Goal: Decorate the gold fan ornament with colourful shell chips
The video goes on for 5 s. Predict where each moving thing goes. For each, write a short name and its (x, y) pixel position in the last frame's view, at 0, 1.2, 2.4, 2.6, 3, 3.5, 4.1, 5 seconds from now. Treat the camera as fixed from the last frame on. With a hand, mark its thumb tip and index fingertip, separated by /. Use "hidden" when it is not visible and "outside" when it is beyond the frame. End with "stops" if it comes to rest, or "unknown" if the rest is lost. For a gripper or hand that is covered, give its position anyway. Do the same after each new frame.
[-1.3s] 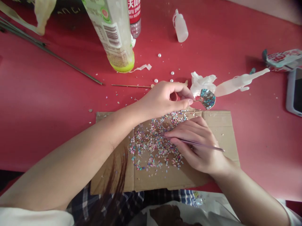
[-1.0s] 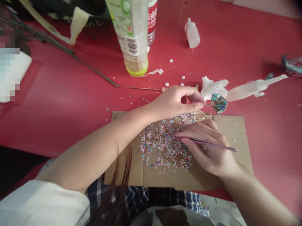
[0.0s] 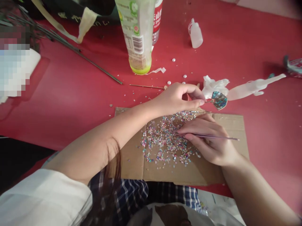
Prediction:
gold fan ornament with shell chips: (218, 100) (220, 99) (215, 102) (213, 105) (209, 110) (207, 108) stops
purple metal tweezers: (207, 136) (203, 135) outside outside (278, 136) (268, 135) stops
left hand: (205, 103)/(204, 104) (204, 102)/(204, 104) (199, 104)/(198, 104) (198, 107)/(197, 107) (194, 110)/(192, 111) (193, 108)/(192, 111) (195, 108)/(193, 110) (195, 107)/(192, 110)
right hand: (186, 133)/(179, 135) (183, 133)/(175, 133) (256, 128)/(245, 128) (259, 122)/(250, 120) (235, 122)/(230, 122) (231, 121)/(223, 123) stops

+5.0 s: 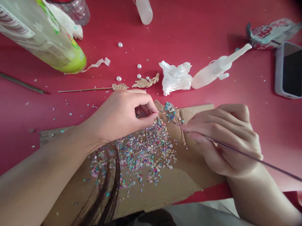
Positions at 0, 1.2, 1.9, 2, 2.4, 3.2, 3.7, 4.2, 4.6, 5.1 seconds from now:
purple metal tweezers: (238, 151) (233, 150) (227, 149) (224, 151) (244, 132) (225, 140) (224, 141) (231, 139) (230, 137) (230, 140)
right hand: (192, 130)/(186, 135) (190, 128)/(183, 131) (186, 128)/(183, 130) (185, 129)/(182, 130) (194, 128)/(194, 127) (178, 126)/(179, 132) (178, 126)/(178, 132) (181, 126)/(179, 132) stops

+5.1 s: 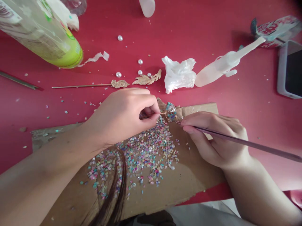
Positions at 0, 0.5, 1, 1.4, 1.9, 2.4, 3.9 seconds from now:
purple metal tweezers: (239, 141) (239, 137) (236, 139) (228, 153) (222, 159) (233, 158) (229, 145)
right hand: (185, 125)/(184, 130) (186, 124)/(184, 130) (183, 125)/(183, 130) (181, 128)/(182, 133) (180, 130)/(181, 133) (182, 129)/(183, 134) (183, 125)/(183, 131)

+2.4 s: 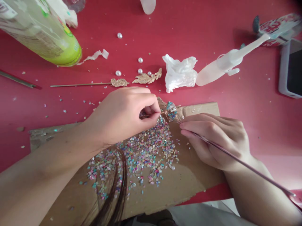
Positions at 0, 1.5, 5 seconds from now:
purple metal tweezers: (235, 158) (231, 145) hidden

